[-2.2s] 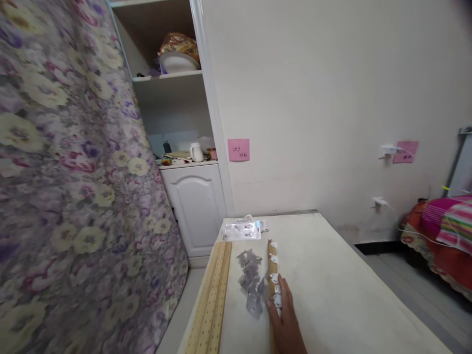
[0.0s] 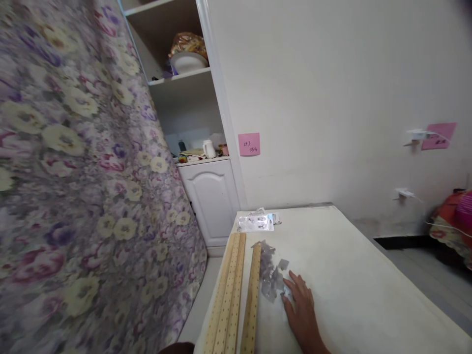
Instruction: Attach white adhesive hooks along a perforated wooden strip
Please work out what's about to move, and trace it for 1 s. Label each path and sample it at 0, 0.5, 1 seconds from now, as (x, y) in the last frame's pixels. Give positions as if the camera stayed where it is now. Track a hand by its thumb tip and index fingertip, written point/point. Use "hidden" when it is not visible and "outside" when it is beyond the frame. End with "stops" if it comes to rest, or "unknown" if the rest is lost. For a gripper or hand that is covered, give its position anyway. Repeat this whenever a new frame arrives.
perforated wooden strip: hidden (247, 287) (233, 286)

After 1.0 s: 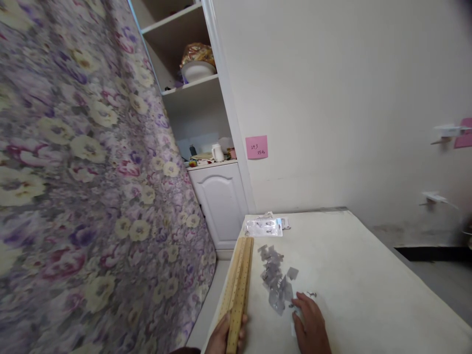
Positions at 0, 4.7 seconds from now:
perforated wooden strip: (240, 293) (242, 281)

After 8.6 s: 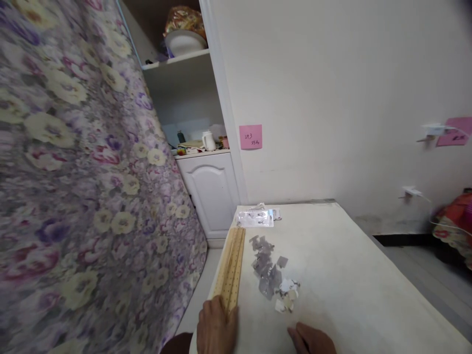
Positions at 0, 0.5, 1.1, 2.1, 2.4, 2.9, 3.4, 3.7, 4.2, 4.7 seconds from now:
perforated wooden strip: (232, 275) (233, 268) (325, 329) (321, 332) (320, 331) (320, 332) (318, 332) (318, 331) (322, 336) (322, 336)
white adhesive hook: hidden hidden hidden hidden (281, 303) (281, 303) (285, 305) (282, 306) (268, 323) outside
left hand: (231, 307)/(223, 301) (230, 301)/(228, 305) (279, 344)/(280, 329) (266, 337)/(269, 318) (267, 337)/(268, 317) (258, 341)/(264, 317) (259, 342)/(264, 318) (260, 342)/(264, 319) (259, 337)/(263, 335) (267, 353)/outside

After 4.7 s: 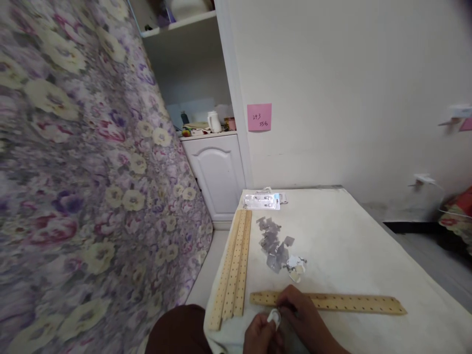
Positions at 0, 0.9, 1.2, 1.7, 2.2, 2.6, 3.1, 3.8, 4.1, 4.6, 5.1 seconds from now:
white adhesive hook: (274, 317) (259, 301) (259, 302) (259, 300) (260, 301) (258, 301) (259, 301) (259, 302) (259, 302) (259, 304) (259, 299)
left hand: (275, 315)/(273, 328) (259, 298)/(262, 314) stops
right hand: (287, 311)/(281, 310) (266, 290)/(259, 289) (266, 291)/(258, 290) (268, 293)/(259, 288) (268, 290)/(261, 288) (265, 289)/(258, 287) (264, 291)/(258, 287) (262, 294)/(258, 287) (261, 296)/(257, 285) (262, 296)/(258, 284) (300, 277)/(298, 276)

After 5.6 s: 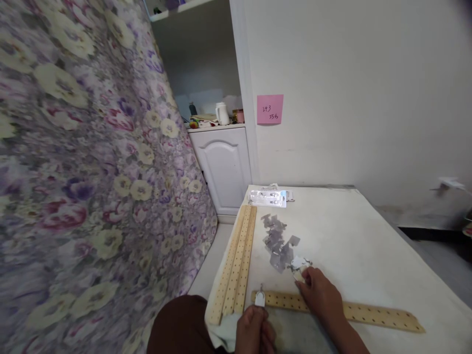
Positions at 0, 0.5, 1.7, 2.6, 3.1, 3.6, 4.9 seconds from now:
white adhesive hook: (260, 298) (260, 298) (262, 298) (278, 309) (276, 322) (270, 305) (262, 296)
left hand: (262, 301)/(267, 317) (262, 300)/(266, 314) (262, 291)/(272, 316) (284, 316)/(289, 329) (272, 314)/(274, 314) (267, 314)/(265, 312) (267, 305)/(260, 309)
right hand: (301, 282)/(306, 282) (307, 278)/(307, 282) (308, 278)/(306, 283) (282, 306)/(283, 317) (276, 315)/(284, 324) (276, 303)/(268, 302) (265, 287)/(260, 288)

